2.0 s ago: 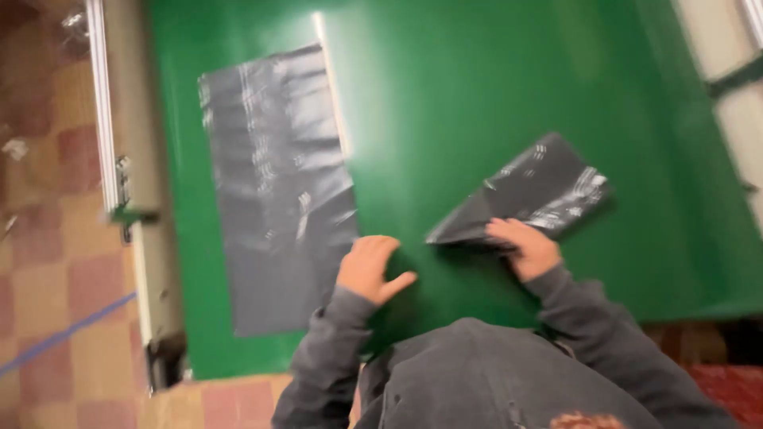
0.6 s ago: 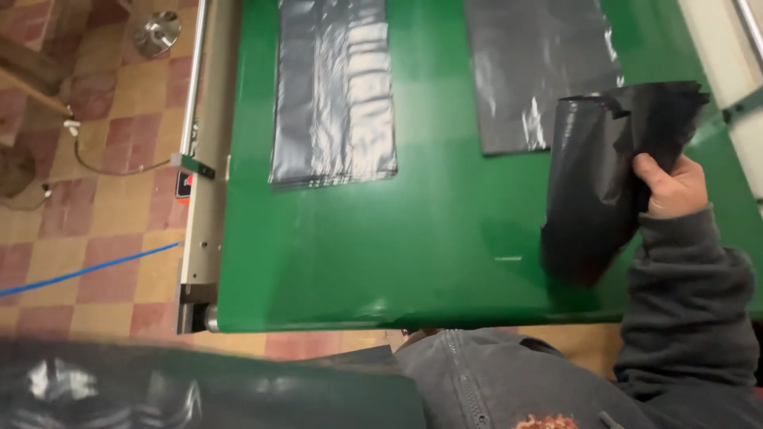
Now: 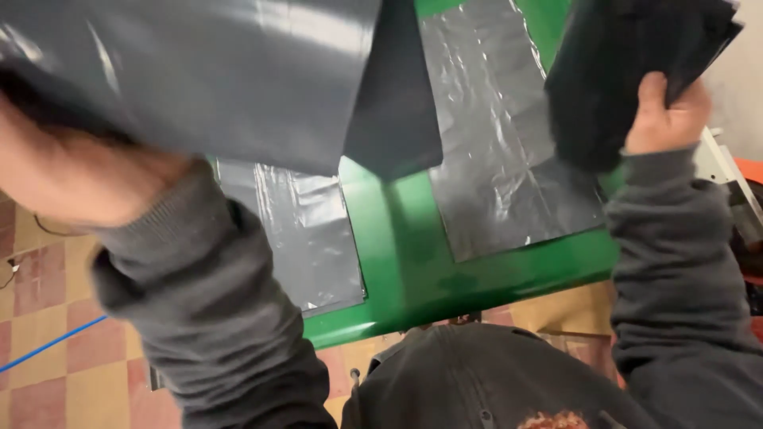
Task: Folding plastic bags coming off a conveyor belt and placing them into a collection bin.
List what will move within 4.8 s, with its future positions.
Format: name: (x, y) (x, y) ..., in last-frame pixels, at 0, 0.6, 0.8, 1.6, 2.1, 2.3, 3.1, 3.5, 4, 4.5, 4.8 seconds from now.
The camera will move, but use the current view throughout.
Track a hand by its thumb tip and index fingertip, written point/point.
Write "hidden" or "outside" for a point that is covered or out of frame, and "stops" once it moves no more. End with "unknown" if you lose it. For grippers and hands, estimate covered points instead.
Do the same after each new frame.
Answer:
dark gray plastic bag: (626, 77) (543, 184) (545, 185) (552, 168) (572, 182) stops
dark gray plastic bag: (238, 77) (370, 199) (381, 163) (369, 166) (390, 178) (402, 176) (400, 207) (416, 211) (424, 212) (408, 212) (418, 229)
left hand: (67, 99)/(53, 77) (320, 316)/(310, 327) (431, 259)/(408, 264) (518, 164)/(500, 167) (401, 226)/(389, 200) (369, 233)/(373, 220) (332, 213)/(335, 206) (345, 253)/(332, 242) (362, 284)/(338, 261) (455, 244)/(449, 216) (334, 201)/(381, 197)
right hand: (651, 90)/(646, 82) (539, 246)/(510, 225) (539, 258)/(510, 215) (576, 178)/(554, 188) (473, 254)/(480, 238) (452, 282)/(442, 251) (488, 241)/(471, 226) (493, 245)/(499, 224) (502, 243)/(514, 203) (437, 165)/(437, 151) (438, 185)/(432, 176)

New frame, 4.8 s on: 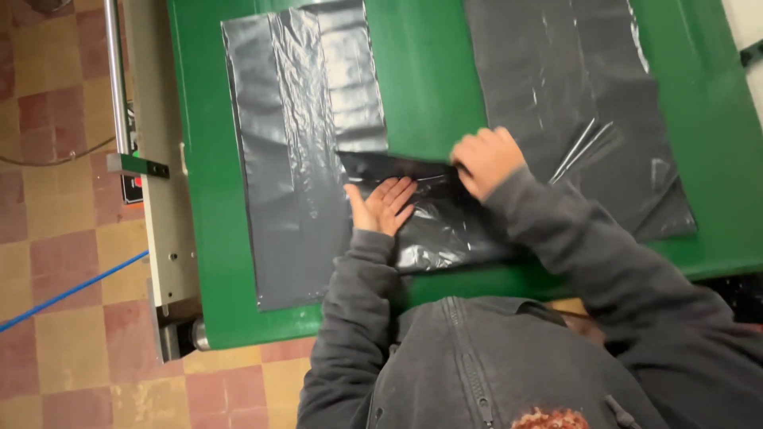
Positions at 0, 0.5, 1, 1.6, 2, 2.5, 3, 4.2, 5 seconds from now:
dark gray plastic bag: (620, 179) (620, 179) (620, 179) (620, 179) (618, 146) outside hidden hidden hidden
dark gray plastic bag: (435, 214) (441, 224) (481, 223) (574, 190) (591, 163) outside outside hidden hidden
dark gray plastic bag: (304, 149) (304, 149) (304, 149) (304, 149) (304, 149) (304, 149) (304, 149) (292, 172) (284, 212)
dark gray plastic bag: (566, 77) (566, 77) (566, 77) (566, 77) (566, 77) (566, 77) (566, 77) (546, 107) (545, 214)
left hand: (346, 184)/(395, 179) (403, 276)/(398, 254) (451, 208)/(448, 225) (545, 180)/(535, 168) (571, 142)/(544, 122) (632, 199)/(659, 170) (452, 231)/(453, 224) (340, 269)/(339, 259) (214, 233)/(203, 213)
right hand: (462, 169)/(457, 160) (456, 270)/(448, 241) (492, 268)/(487, 245) (595, 198)/(635, 163) (616, 156)/(651, 127) outside (611, 292)/(603, 290) (610, 199)/(661, 194) (685, 261)/(743, 267)

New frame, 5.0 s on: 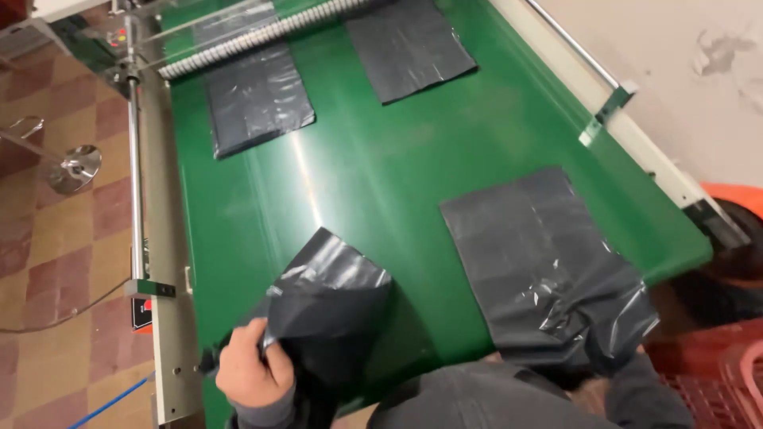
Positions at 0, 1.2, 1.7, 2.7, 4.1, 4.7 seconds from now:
dark gray plastic bag: (322, 310) (364, 254) (441, 180) stops
dark gray plastic bag: (548, 274) (555, 207) (520, 251) (544, 227) (417, 229) (453, 97)
left hand: (268, 338)/(260, 320) (420, 335)/(421, 327) (220, 337)/(190, 335) (213, 302)/(183, 297) (343, 301)/(357, 276) (387, 27)/(380, 17)
right hand: (686, 295)/(737, 291) (567, 266)/(581, 260) (463, 250)/(470, 245) (490, 232)/(477, 236) (503, 260)/(496, 240) (600, 25)/outside

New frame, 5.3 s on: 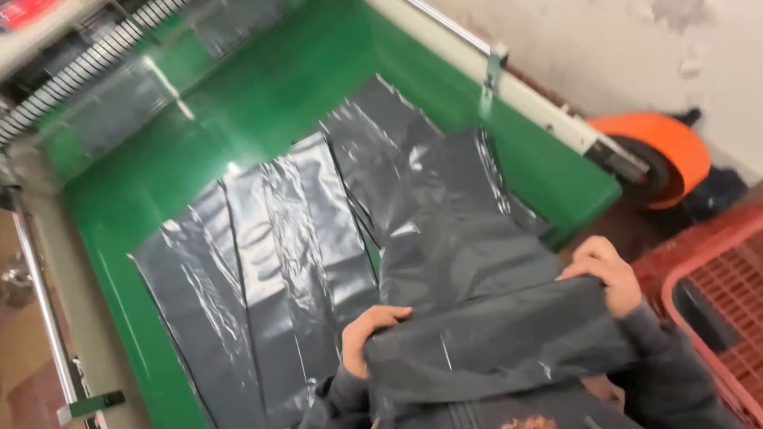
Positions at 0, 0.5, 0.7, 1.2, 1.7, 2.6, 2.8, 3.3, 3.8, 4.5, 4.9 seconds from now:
dark gray plastic bag: (477, 286) (457, 200) (454, 208) (464, 207) (468, 207) (464, 223) (459, 227) (461, 228) (481, 239) (463, 218) (476, 226)
left hand: (397, 337)/(392, 322) (379, 211)/(383, 211) (379, 229)/(380, 239) (410, 264)/(401, 257) (419, 265)/(407, 254) (419, 311)/(410, 299) (420, 316)/(400, 291) (504, 308)/(492, 267) (503, 293)/(513, 279) (368, 235)/(414, 219) (401, 259)/(384, 244)
right hand: (568, 285)/(565, 273) (538, 168)/(532, 169) (529, 188)/(527, 185) (551, 224)/(560, 199) (555, 229)/(563, 209) (540, 239)/(546, 202) (534, 240)/(541, 201) (530, 246)/(546, 205) (510, 194)/(507, 202) (533, 196)/(517, 194) (549, 203)/(527, 202)

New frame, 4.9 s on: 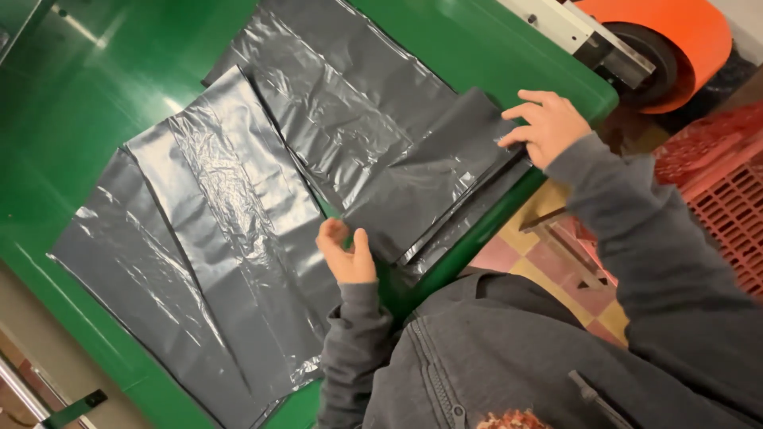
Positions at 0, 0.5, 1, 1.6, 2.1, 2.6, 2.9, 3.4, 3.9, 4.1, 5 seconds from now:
dark gray plastic bag: (232, 232) (232, 232) (232, 232) (232, 232) (232, 232) (240, 315) (263, 327) (295, 276) (277, 259) (279, 290) (302, 299)
dark gray plastic bag: (444, 179) (422, 186) (452, 185) (459, 178) (440, 172) stops
left hand: (364, 229)/(342, 214) (420, 238)/(381, 197) (430, 237)/(431, 237) (394, 226)/(373, 218) (359, 389)/(314, 353) (310, 392)/(283, 375) outside/(246, 423) (208, 282)/(202, 282) (220, 257)/(211, 253) (191, 291)/(250, 258) (320, 350)/(321, 343)
right hand: (523, 142)/(498, 145) (445, 146)/(435, 115) (453, 250)/(435, 237) (496, 191)/(502, 171) (374, 375)/(323, 344) (353, 315)/(331, 320) (378, 301)/(365, 298) (331, 208)/(332, 195) (291, 184)/(286, 164) (293, 238)/(281, 234) (334, 347)/(301, 341)

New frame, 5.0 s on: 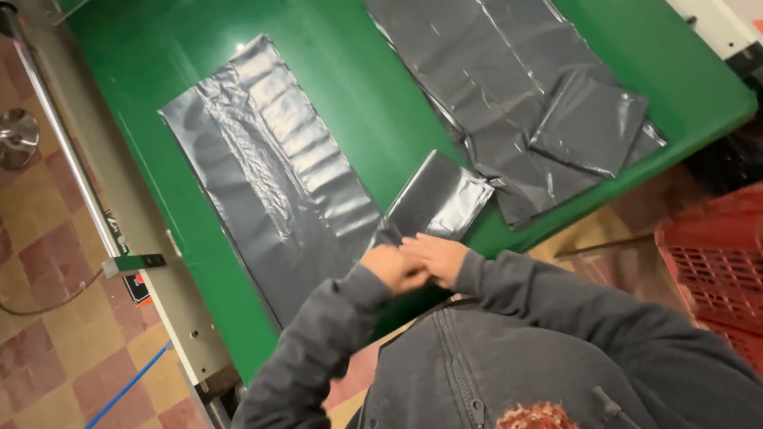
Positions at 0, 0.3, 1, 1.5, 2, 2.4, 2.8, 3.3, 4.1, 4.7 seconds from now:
dark gray plastic bag: (432, 209) (445, 206) (565, 163) (606, 112) outside outside (682, 277) outside outside hidden
dark gray plastic bag: (589, 123) (589, 123) (589, 123) (618, 108) outside (762, 287) (678, 281) hidden hidden hidden
dark gray plastic bag: (495, 77) (495, 77) (495, 77) (495, 77) (495, 77) (495, 77) (495, 77) (495, 77) (495, 77) (528, 107)
left hand: (417, 270)/(415, 265) (408, 196)/(412, 214) (521, 165)/(513, 141) (594, 100)/(561, 94) (730, 131)/outside (730, 171)/(762, 134) (646, 183)/(662, 149) (580, 247)/(587, 221) (543, 240)/(551, 212) (530, 238)/(529, 231)
right hand: (429, 272)/(402, 255) (468, 233)/(458, 231) (570, 195)/(614, 158) (631, 134)/(680, 101) outside outside (720, 307)/(727, 315) (723, 294)/(744, 260) (637, 158)/(669, 128) (674, 130)/(672, 98)

